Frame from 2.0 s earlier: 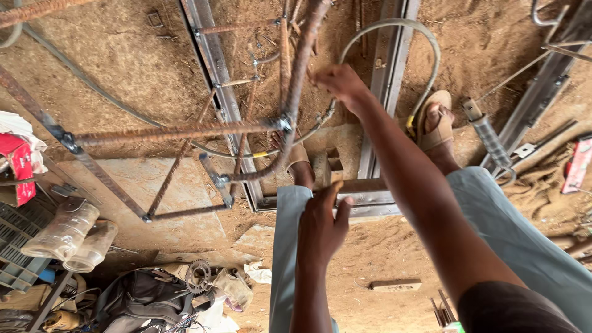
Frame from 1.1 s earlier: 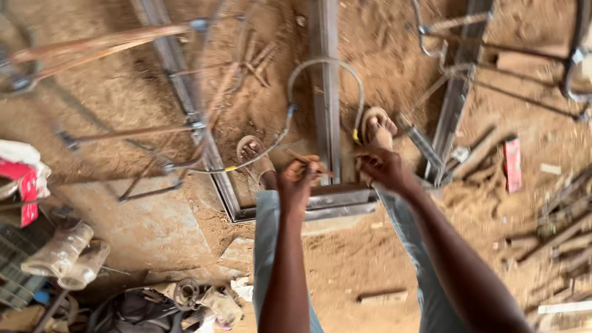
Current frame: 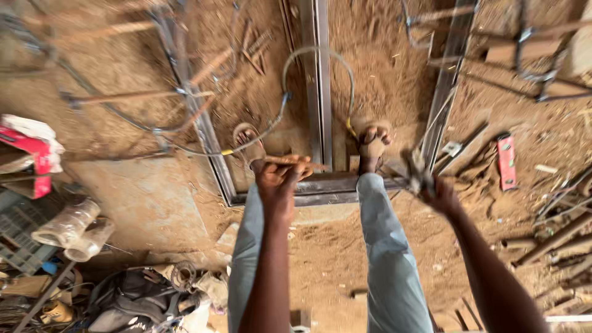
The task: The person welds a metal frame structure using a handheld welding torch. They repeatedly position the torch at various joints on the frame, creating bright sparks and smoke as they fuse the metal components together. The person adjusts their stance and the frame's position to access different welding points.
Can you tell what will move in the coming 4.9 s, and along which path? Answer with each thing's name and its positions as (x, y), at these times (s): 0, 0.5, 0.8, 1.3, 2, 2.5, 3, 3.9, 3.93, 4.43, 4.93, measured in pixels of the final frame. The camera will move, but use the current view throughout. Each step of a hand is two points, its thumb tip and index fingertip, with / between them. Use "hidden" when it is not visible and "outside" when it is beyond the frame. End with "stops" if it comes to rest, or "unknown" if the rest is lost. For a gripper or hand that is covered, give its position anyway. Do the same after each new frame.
welding electrode holder: (419, 174) (402, 201) (399, 194) (397, 199) (513, 195) (548, 143) (509, 131) (475, 100) (470, 103) (428, 146) (411, 129)
short rusty rebar piece: (294, 163) (267, 51) outside outside outside outside outside outside outside outside outside
left hand: (300, 163)/(296, 156) (263, 46)/(267, 45) outside outside outside outside outside outside outside outside unknown
right hand: (416, 184)/(425, 165) (401, 207)/(407, 184) (396, 198)/(407, 173) (399, 204)/(405, 188) (505, 187)/(516, 162) (483, 181)/(502, 126) (425, 171)/(469, 145) (402, 159)/(437, 119) (398, 161)/(433, 122) (362, 198)/(408, 154) (346, 180)/(423, 134)

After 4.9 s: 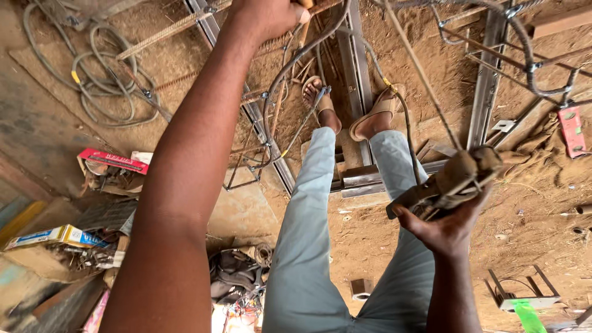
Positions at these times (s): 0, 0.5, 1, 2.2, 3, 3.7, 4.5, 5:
welding electrode holder: (458, 183) (427, 166) (426, 161) (416, 157) (420, 156) (417, 154) (430, 160) (438, 156)
right hand: (403, 211)/(475, 168) (381, 189)/(433, 152) (381, 185)/(430, 149) (373, 178)/(419, 147) (375, 180)/(423, 153) (374, 179)/(422, 152) (379, 178)/(426, 146) (383, 180)/(457, 139)

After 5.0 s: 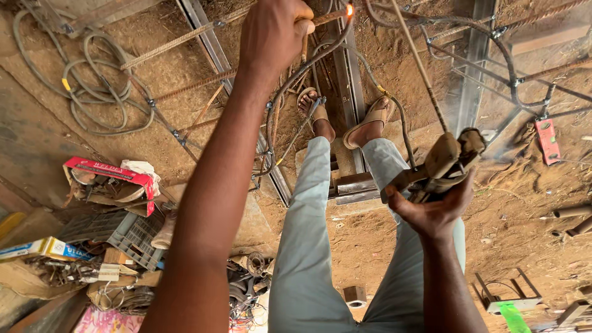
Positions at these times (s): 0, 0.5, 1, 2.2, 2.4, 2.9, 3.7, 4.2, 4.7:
welding electrode holder: (446, 168) (423, 171) (399, 179) (386, 179) (386, 180) (398, 177) (404, 96) (405, 55) (406, 56)
welded rebar frame: (338, 43) (334, 48) (335, 52) (343, 54) (343, 53) (339, 55) (355, 49) (352, 47) (365, 47)
left hand: (308, 25)/(304, 15) (235, 69)/(229, 60) (238, 71)/(218, 55) (235, 73)/(191, 17) (234, 74)/(191, 18) (236, 76)/(188, 15) (244, 75)/(203, 21) (238, 70)/(203, 33) (243, 75)/(211, 26)
right hand: (392, 190)/(463, 152) (380, 195)/(447, 160) (362, 202)/(404, 167) (356, 201)/(390, 171) (356, 202)/(391, 171) (364, 192)/(400, 172) (406, 107)/(413, 97) (398, 68)/(421, 52) (411, 78)/(415, 65)

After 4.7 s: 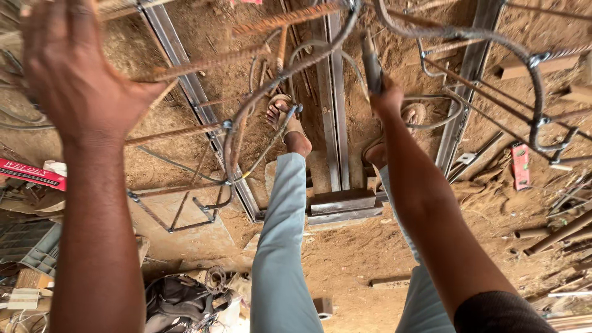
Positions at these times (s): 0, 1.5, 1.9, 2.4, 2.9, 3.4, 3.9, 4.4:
welding electrode holder: (372, 67) (331, 110) stops
welded rebar frame: (319, 54) (252, 100) (245, 102) (244, 103) (242, 105) (243, 100) (246, 101) (252, 102)
left hand: (147, 74)/outside (142, 74)/(66, 4) (141, 76)/outside (141, 79)/(76, 6) (136, 80)/(70, 3) (151, 82)/outside (156, 84)/(74, 2) (145, 74)/(70, 1)
right hand: (376, 92)/(380, 77) (242, 37)/(232, 37) (239, 49)/(232, 34) (238, 60)/(220, 32) (236, 68)/(240, 48) (245, 68)/(252, 53) (237, 53)/(248, 53) (236, 50)/(247, 50)

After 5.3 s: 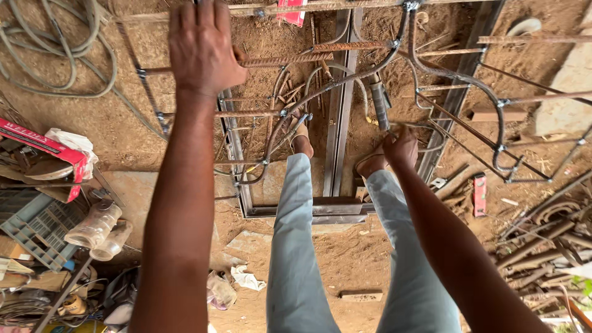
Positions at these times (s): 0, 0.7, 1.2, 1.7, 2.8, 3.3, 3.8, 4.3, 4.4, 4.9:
welding electrode holder: (379, 102) (379, 102) (375, 100) (403, 222) (427, 212) (432, 208) (434, 212) (431, 204) (428, 202) (427, 199)
left hand: (227, 42)/outside (214, 61)/(199, 24) unknown
right hand: (386, 134)/(400, 123) (374, 123)/(397, 110) (377, 122)/(383, 119) (408, 242)/(414, 221) (384, 215)/(417, 185) (389, 214)/(423, 178) (388, 215)/(424, 176) (385, 210)/(420, 177) stops

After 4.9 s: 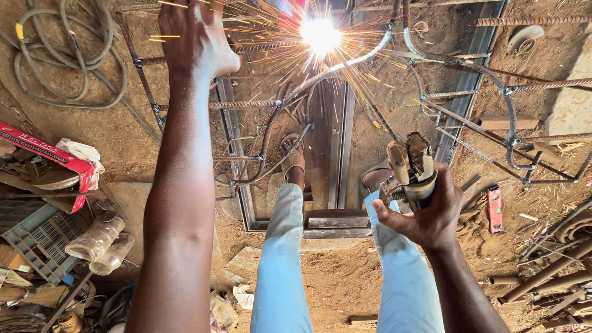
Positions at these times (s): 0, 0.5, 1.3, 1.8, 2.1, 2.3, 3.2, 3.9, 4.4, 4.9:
welding electrode holder: (413, 172) (409, 170) (429, 181) (417, 175) (414, 174) (414, 177) (420, 186) (395, 176) (389, 171) (387, 172)
welded rebar frame: (360, 60) (359, 60) (358, 60) (362, 62) (360, 61) (361, 61) (361, 62) (357, 72) stops
right hand: (375, 201)/(415, 166) (371, 198)/(410, 166) (378, 202)/(433, 160) (376, 201)/(423, 151) (375, 200)/(423, 148) (375, 199)/(417, 159) (380, 204)/(421, 174) (362, 202)/(395, 171) (355, 200)/(391, 167) (355, 200)/(391, 166)

